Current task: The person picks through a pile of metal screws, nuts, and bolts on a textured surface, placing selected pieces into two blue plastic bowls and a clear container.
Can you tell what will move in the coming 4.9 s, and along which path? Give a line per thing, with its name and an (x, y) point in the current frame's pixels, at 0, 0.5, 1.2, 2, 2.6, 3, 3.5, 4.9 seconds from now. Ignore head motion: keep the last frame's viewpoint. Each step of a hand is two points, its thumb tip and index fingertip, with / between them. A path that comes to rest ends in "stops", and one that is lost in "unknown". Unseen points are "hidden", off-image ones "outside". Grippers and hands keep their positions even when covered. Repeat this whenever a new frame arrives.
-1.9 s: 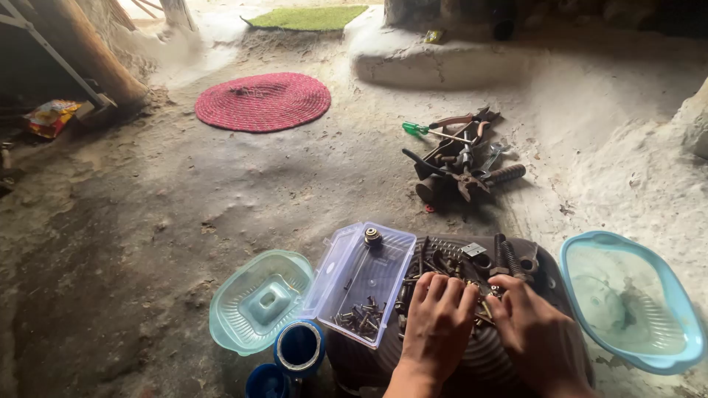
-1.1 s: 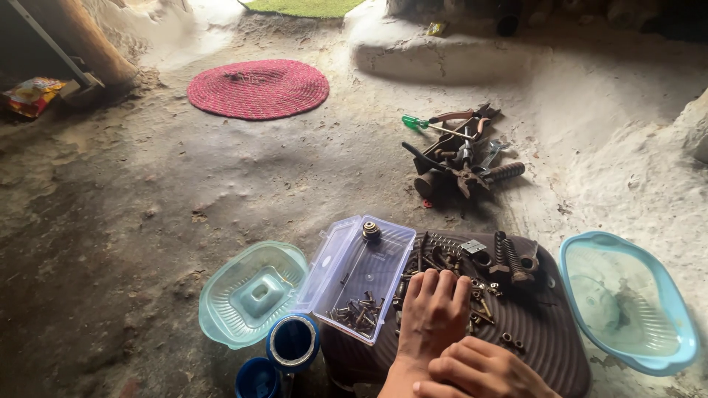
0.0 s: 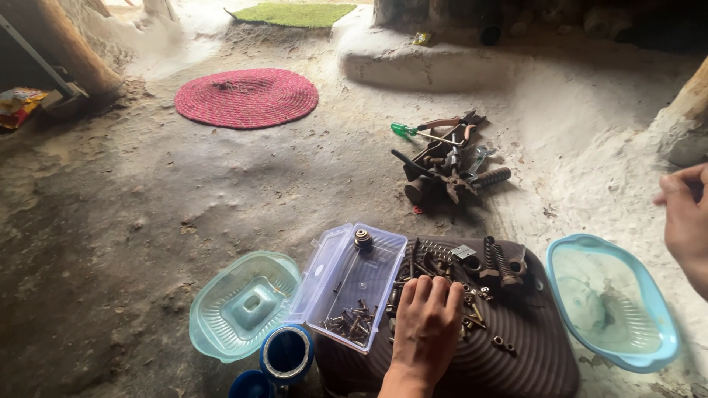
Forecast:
right hand: (662, 180)/(666, 189) (546, 248)/(578, 224) (531, 276)/(534, 255) (516, 260)/(520, 252) (589, 224)/(594, 223) (533, 251)/(508, 245) (604, 208)/(608, 209) (477, 305)/(481, 267)

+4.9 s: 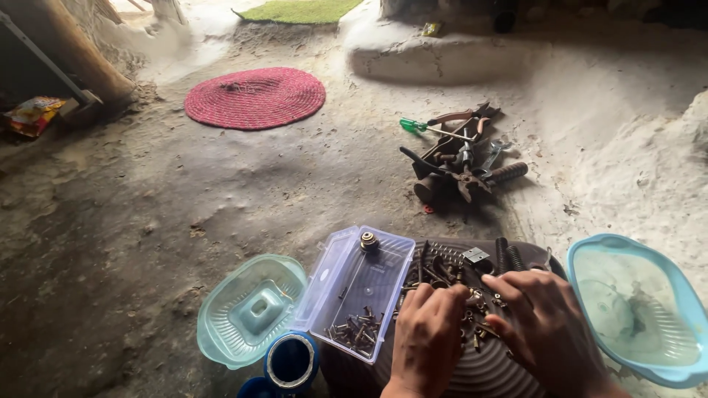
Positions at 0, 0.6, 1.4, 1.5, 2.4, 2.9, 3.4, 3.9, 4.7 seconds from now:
light blue plastic bowl: (639, 308) (639, 308) (639, 308) (639, 308) (597, 251) (596, 303) (615, 304) (584, 277) (550, 251)
thin dark flat-headed bolt: hidden hidden (643, 293) (643, 293) (569, 284) (528, 312) (545, 288) (562, 263) (511, 252)
left hand: (460, 313)/(463, 294) (474, 317)/(469, 288) (462, 310)/(455, 278) (463, 312)/(454, 279) (463, 309)/(456, 275) (514, 374)/(503, 299) (479, 324)/(475, 321) (505, 342)/(476, 279) (473, 318)/(456, 272)
right hand: (489, 316)/(492, 275) (523, 283)/(524, 246) (598, 322)/(609, 291) (601, 337)/(609, 305) (598, 327)/(579, 299) (539, 350)/(537, 335) (554, 298)/(547, 258) (544, 342)/(516, 304) (554, 324)/(578, 287)

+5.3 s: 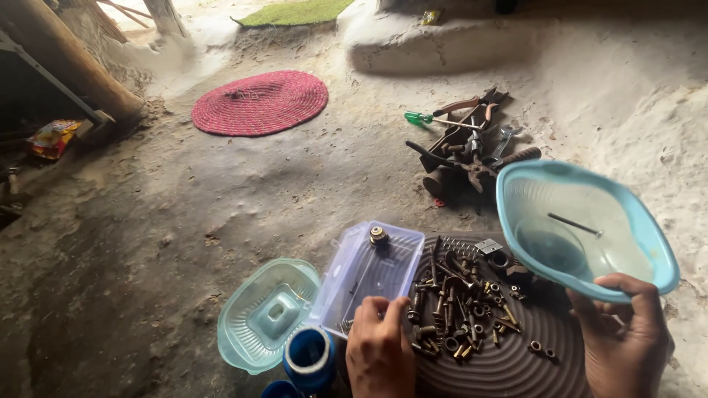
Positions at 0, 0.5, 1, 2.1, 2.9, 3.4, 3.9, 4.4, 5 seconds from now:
light blue plastic bowl: (584, 229) (556, 234) (537, 235) (533, 233) (538, 237) stops
thin dark flat-headed bolt: (574, 224) (504, 250) (495, 251) (499, 251) (504, 256) (512, 261) (508, 255) (511, 251) (506, 252)
short thick metal bolt: hidden hidden hidden (515, 262) (519, 271) (520, 271) (527, 265) stops
left hand: (401, 315)/(402, 298) (419, 327)/(415, 306) (417, 324)/(404, 319) (454, 246)/(450, 239) (432, 336)/(413, 308) (513, 248)/(473, 253) (402, 262)/(396, 266) (412, 308)/(405, 307) (484, 251)/(467, 253)
right hand: (570, 292)/(598, 284) (562, 316)/(580, 293) (555, 320)/(563, 297) (554, 318)/(559, 294) (555, 316)/(561, 294) (554, 324)/(562, 297) (561, 324)/(567, 294) (561, 318)/(570, 295) (558, 321)/(563, 294)

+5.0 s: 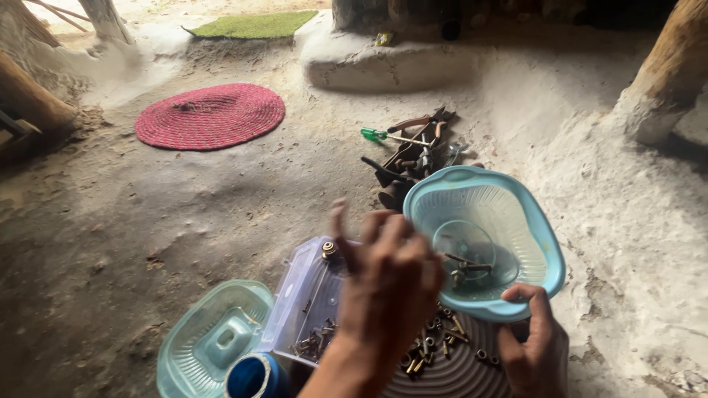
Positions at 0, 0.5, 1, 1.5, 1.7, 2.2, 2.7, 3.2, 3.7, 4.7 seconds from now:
left hand: (435, 258)/(420, 261) (446, 288)/(434, 295) (452, 282)/(441, 290) (363, 304)/(366, 302) (369, 310)/(376, 296) (371, 310)/(368, 301) (363, 296)/(367, 290) (392, 301)/(376, 292) (388, 301)/(375, 303) (464, 238)/(457, 241)

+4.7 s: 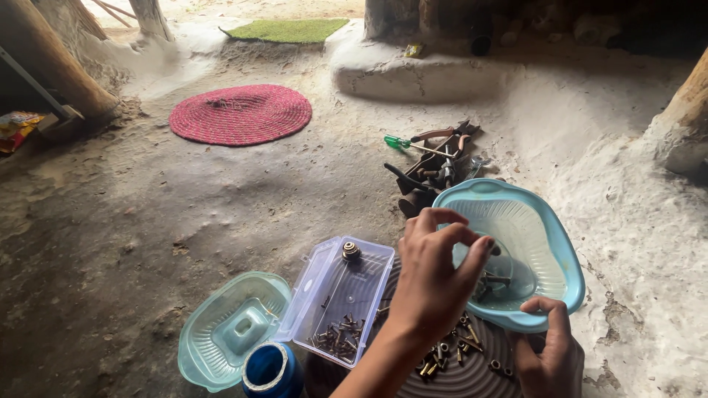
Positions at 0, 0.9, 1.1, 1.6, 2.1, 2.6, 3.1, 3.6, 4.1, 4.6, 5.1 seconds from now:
long dark threaded bolt: (487, 244) (503, 255) (507, 257) (502, 254) (501, 254) (503, 253) (505, 253) (505, 253) (504, 254) (503, 247) (504, 247)
left hand: (488, 244)/(480, 247) (386, 314)/(382, 315) (411, 293)/(404, 287) (454, 232)/(444, 232) (406, 306)/(403, 284) (399, 272)/(400, 274) (472, 231)/(469, 233) (424, 315)/(415, 309) (414, 249)/(413, 246) (422, 306)/(404, 312) (397, 304)/(396, 315)

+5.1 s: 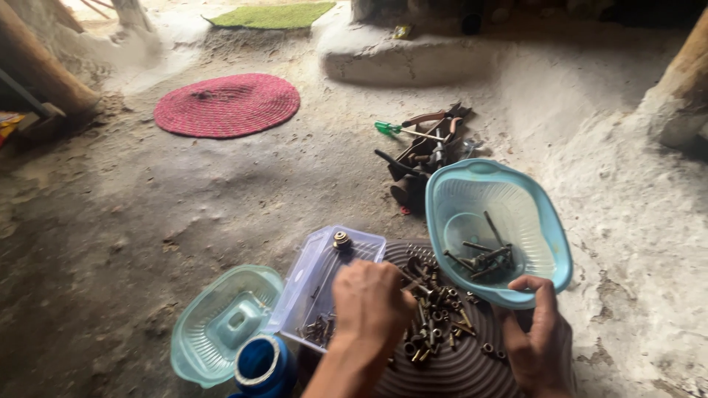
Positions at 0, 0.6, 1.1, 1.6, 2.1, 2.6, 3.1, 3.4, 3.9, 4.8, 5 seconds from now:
left hand: (386, 291)/(384, 301) (403, 237)/(403, 250) (409, 285)/(412, 281) (391, 269)/(388, 275) (491, 263)/(493, 250) (404, 302)/(395, 299) (399, 302)/(397, 300) (404, 305)/(402, 303) (462, 224)/(465, 211) (372, 245)/(374, 249) (404, 220)/(406, 219)

